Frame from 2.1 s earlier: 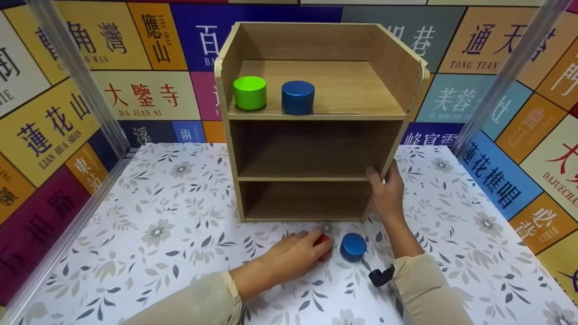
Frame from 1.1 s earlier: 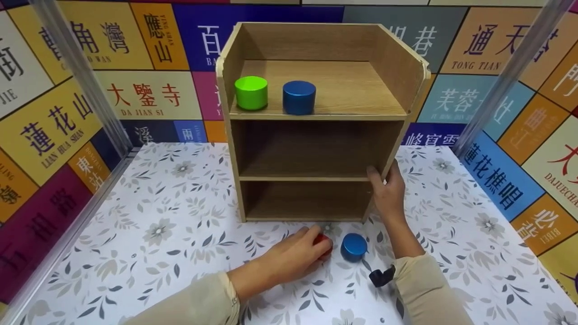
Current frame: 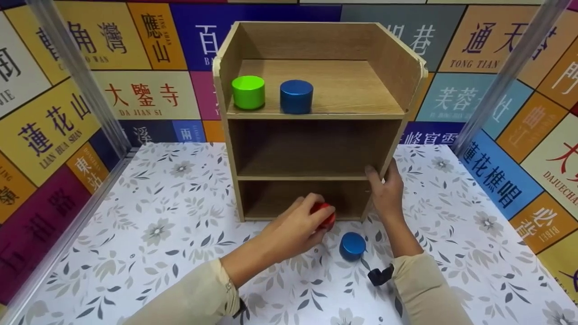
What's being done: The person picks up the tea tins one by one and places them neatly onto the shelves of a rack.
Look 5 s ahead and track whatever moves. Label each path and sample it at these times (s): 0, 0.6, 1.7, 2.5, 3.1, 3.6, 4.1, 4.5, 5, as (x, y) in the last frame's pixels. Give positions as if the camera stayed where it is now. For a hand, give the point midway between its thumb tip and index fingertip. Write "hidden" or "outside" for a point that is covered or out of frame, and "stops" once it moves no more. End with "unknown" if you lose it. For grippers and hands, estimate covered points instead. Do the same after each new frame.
red round tea tin: (323, 216) (323, 194) (329, 168) (334, 155) (336, 140) (340, 127) (346, 112) (347, 106) (340, 97)
left hand: (335, 217) (335, 194) (341, 169) (346, 154) (348, 139) (352, 125) (358, 113) (360, 105) (352, 95)

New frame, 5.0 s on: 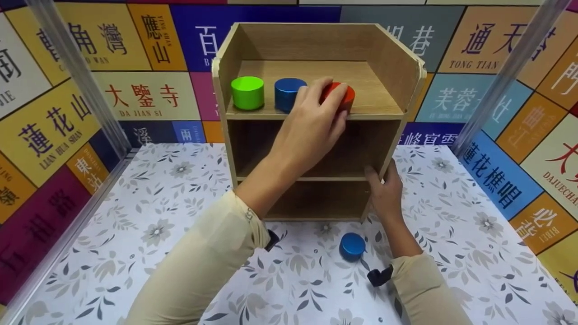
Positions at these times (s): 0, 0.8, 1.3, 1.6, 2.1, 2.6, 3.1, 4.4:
left hand: (351, 96) (354, 93) (360, 113) (366, 170) (365, 223) (366, 242) (366, 245) (361, 249)

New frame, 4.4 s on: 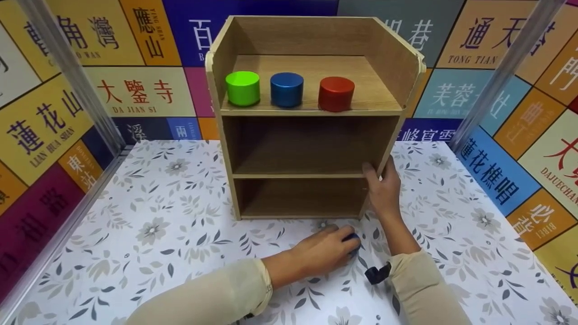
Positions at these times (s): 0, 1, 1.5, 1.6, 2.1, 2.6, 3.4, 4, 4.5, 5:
blue round tea tin: (349, 243) (347, 222) (353, 191) (354, 188) (362, 171) (371, 132) (383, 94) (377, 88) (373, 91) (373, 91)
left hand: (359, 246) (359, 222) (364, 191) (366, 188) (375, 172) (385, 133) (397, 97) (389, 89) (385, 87) (385, 86)

